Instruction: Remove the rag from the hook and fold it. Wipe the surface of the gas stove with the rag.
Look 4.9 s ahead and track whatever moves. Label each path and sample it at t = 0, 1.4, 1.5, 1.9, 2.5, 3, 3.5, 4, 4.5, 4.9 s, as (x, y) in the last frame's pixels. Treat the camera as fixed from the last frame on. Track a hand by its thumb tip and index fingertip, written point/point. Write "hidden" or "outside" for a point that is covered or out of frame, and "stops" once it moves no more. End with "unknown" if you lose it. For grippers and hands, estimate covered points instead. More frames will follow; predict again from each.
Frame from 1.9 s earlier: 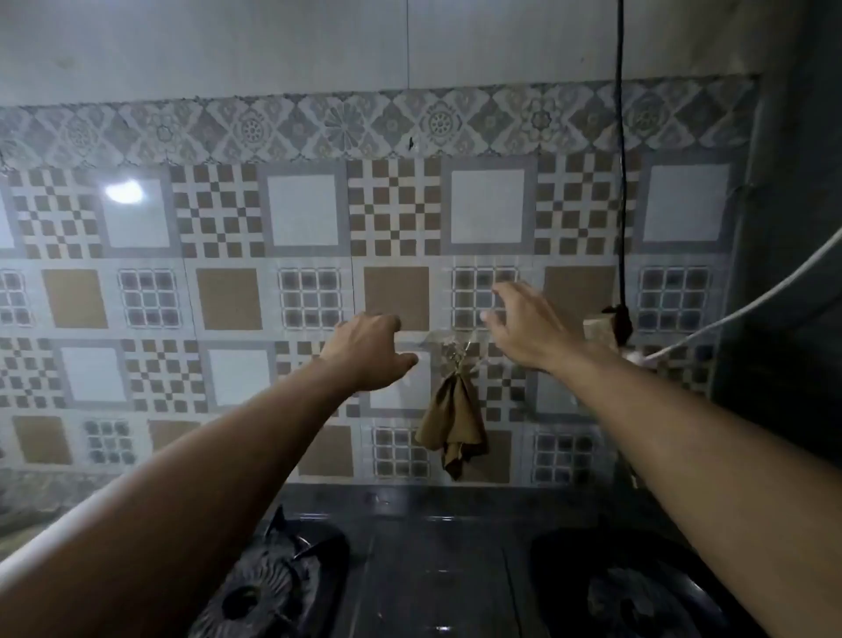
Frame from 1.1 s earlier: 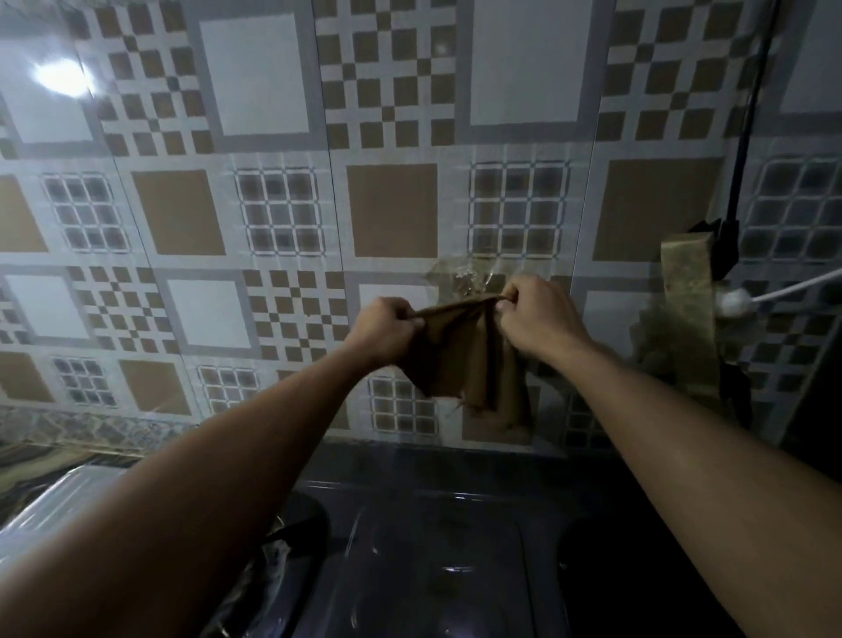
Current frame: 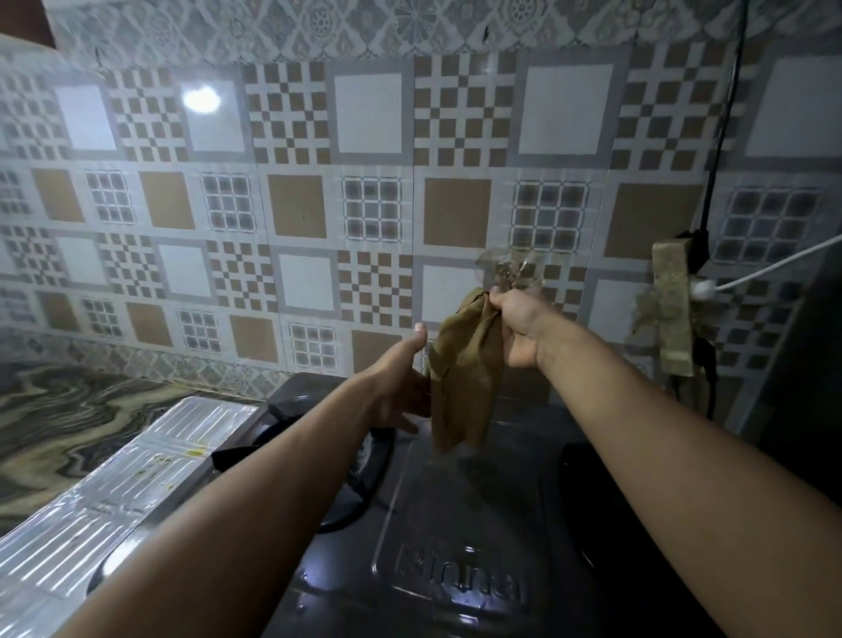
brown rag: (464, 366) (438, 332) (436, 343) (477, 364) (483, 354) (489, 414) (479, 438) (451, 417) (421, 417) (346, 391)
left hand: (425, 328)/(439, 403) (397, 261)/(392, 258) (374, 279)/(368, 280) (416, 314)/(415, 310) (415, 308)/(421, 306) (415, 400)/(419, 390) (438, 419)/(442, 404) (435, 400)/(436, 391) (296, 404)/(284, 390) (284, 412)/(277, 389)
right hand: (487, 289)/(470, 308) (495, 322)/(493, 330) (501, 305)/(497, 313) (544, 291)/(525, 293) (545, 301)/(541, 290) (559, 388)/(549, 385) (513, 422)/(500, 393) (466, 415)/(473, 427) (401, 398)/(399, 377) (328, 377)/(323, 371)

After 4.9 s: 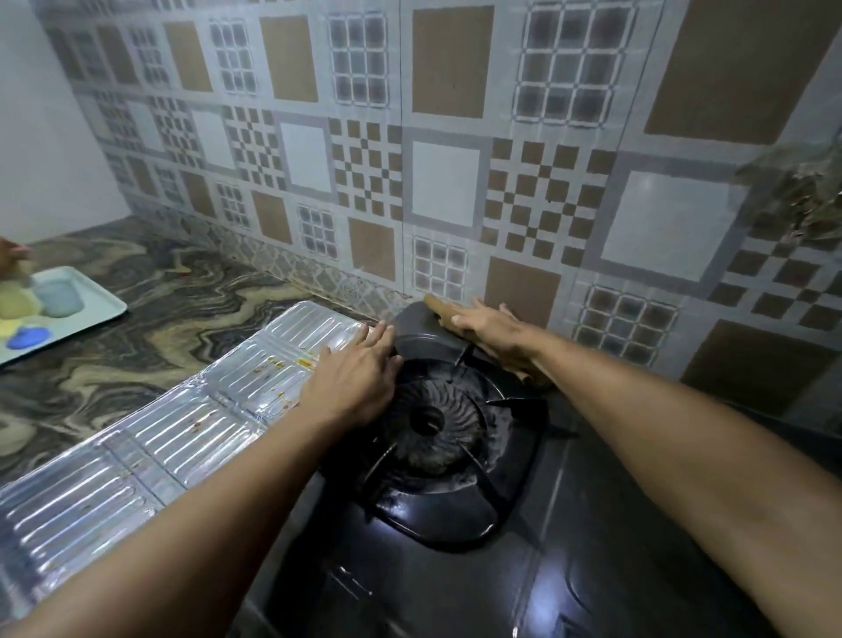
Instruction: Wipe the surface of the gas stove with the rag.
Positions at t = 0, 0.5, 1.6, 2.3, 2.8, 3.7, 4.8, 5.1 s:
brown rag: (476, 339) (431, 341) (470, 342) (599, 454) (490, 621) (226, 480) (322, 407) (321, 416)
left hand: (398, 353)/(393, 321) (389, 346)/(362, 304) (403, 351)/(381, 318) (455, 391)/(435, 351) (440, 392)/(432, 384) (151, 473)/(185, 470) (202, 473)/(223, 480) (209, 466)/(229, 476)
right hand: (456, 316)/(448, 305) (395, 332)/(370, 319) (448, 330)/(428, 319) (572, 408)/(568, 373) outside/(492, 539) (210, 487)/(242, 445) (277, 377)/(293, 375) (285, 424)/(275, 414)

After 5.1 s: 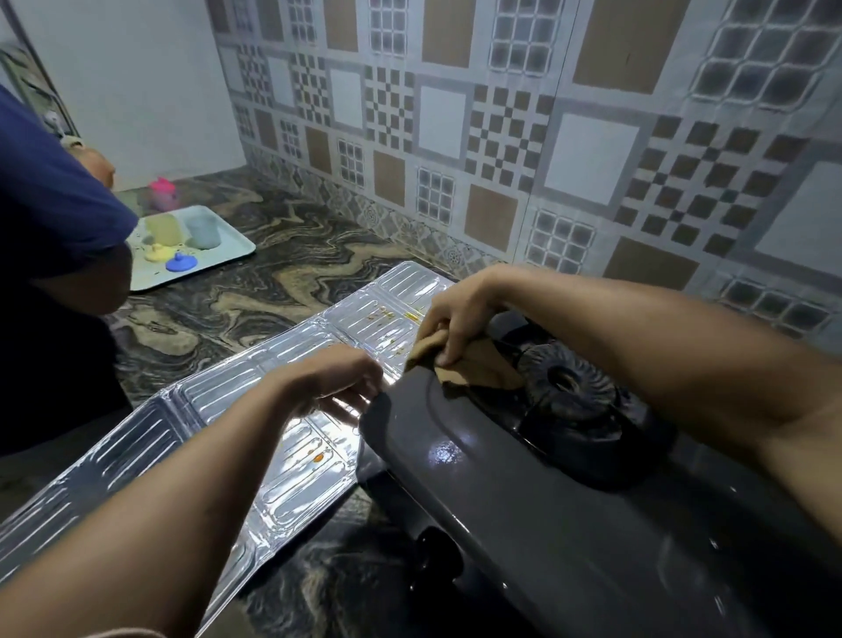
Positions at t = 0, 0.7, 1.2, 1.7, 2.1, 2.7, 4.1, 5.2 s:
brown rag: (467, 360) (463, 322) (507, 280) (566, 283) (766, 374) outside outside outside
left hand: (377, 385)/(388, 397) (427, 361)/(426, 372) (492, 297)/(491, 285) (563, 323)/(555, 296) (602, 327)/(565, 307) (803, 420)/(769, 372) outside (826, 544)/(779, 480)
right hand: (440, 362)/(423, 353) (472, 326)/(467, 323) (524, 294)/(518, 289) (580, 302)/(589, 300) (788, 402)/(810, 397) outside outside outside

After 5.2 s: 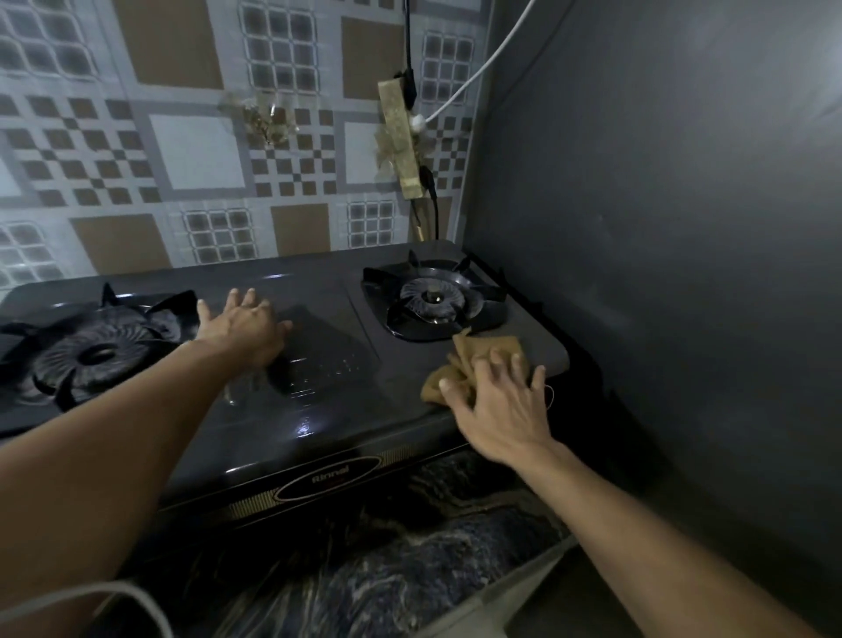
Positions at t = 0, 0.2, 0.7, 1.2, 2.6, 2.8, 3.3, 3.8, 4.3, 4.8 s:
brown rag: (471, 367) (498, 337) (367, 366) (325, 314) (320, 304) (288, 316) (255, 353) (431, 375) (512, 352) (403, 398)
left hand: (286, 320)/(263, 310) (251, 326)/(222, 319) (202, 317)/(171, 296) (202, 293)/(167, 284) (184, 288)/(177, 290) (184, 287)/(176, 293) (182, 286)/(176, 294) (209, 287)/(183, 281) (327, 349)/(314, 348) (312, 348)/(314, 351)
right hand: (450, 384)/(474, 371) (483, 339)/(505, 334) (339, 371)/(359, 333) (297, 309)/(319, 288) (300, 305)/(303, 282) (268, 317)/(264, 293) (229, 357)/(228, 327) (423, 367)/(419, 341) (509, 344)/(499, 328) (387, 394)/(381, 373)

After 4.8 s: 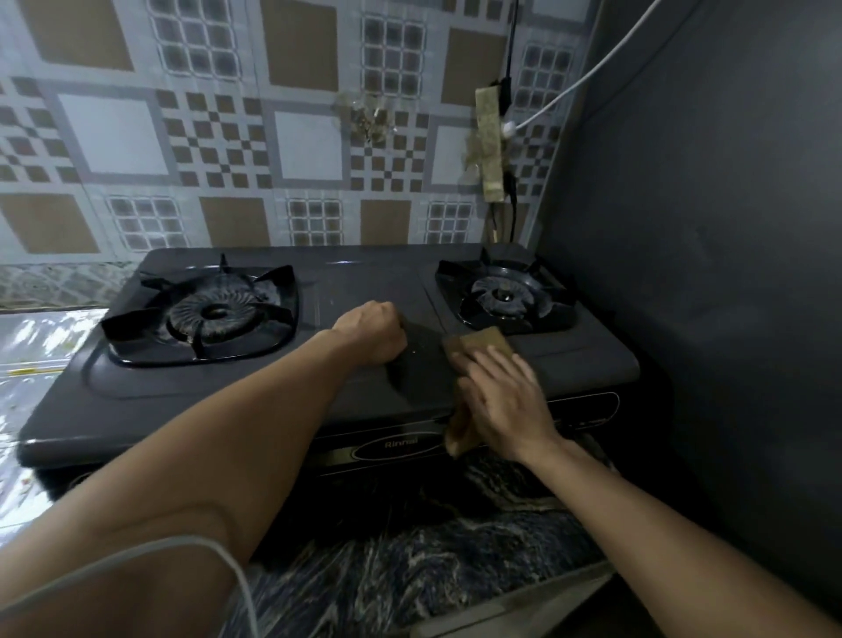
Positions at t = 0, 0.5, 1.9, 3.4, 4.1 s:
brown rag: (474, 385) (206, 410) (431, 389) (486, 436) (155, 565)
left hand: (395, 328)/(393, 332) (89, 351)/(102, 347) (343, 380)/(342, 383) (386, 420)/(389, 415) (102, 516)/(54, 509)
right hand: (461, 378)/(454, 360) (177, 498)/(184, 382) (424, 426)/(412, 374) (484, 411)/(484, 410) (185, 517)/(206, 513)

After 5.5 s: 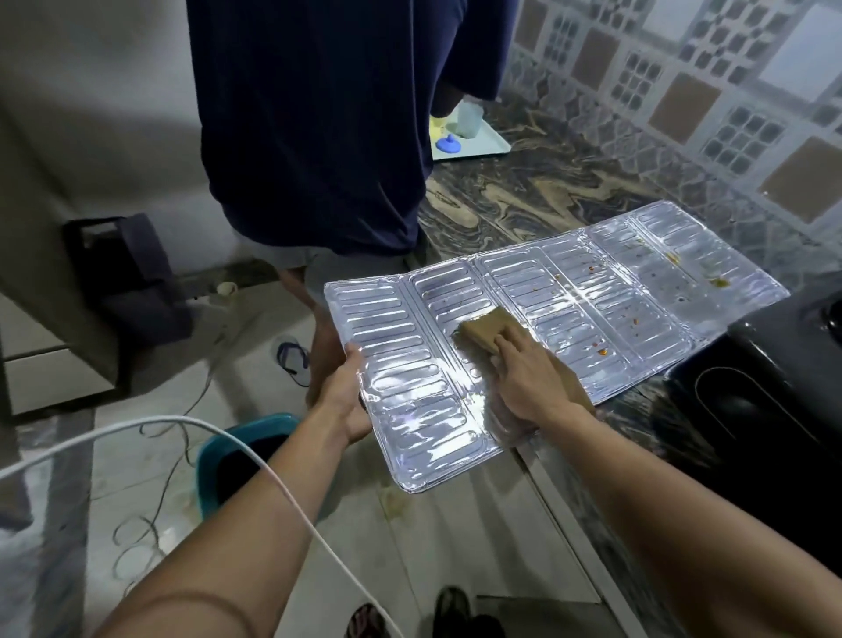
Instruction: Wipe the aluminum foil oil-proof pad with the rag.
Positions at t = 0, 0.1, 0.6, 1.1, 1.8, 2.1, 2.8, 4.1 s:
brown rag: (516, 353) (508, 361) (522, 356) (461, 403) (440, 385) (420, 423) (439, 439) (530, 376)
aluminum foil oil-proof pad: (553, 318) (552, 320) (560, 321) (549, 329) (561, 330) (556, 328) (557, 329) (569, 326)
left hand: (361, 343)/(404, 354) (359, 340)/(404, 351) (364, 344)/(399, 347) (355, 349)/(410, 358) (357, 346)/(420, 357) (353, 341)/(406, 348) (373, 336)/(424, 349) (400, 388)/(405, 360)
right hand: (493, 355)/(494, 345) (488, 362)/(485, 348) (539, 339)/(522, 321) (464, 420)/(442, 395) (423, 391)/(406, 366) (451, 449)/(402, 430) (475, 476)/(432, 468) (538, 325)/(533, 322)

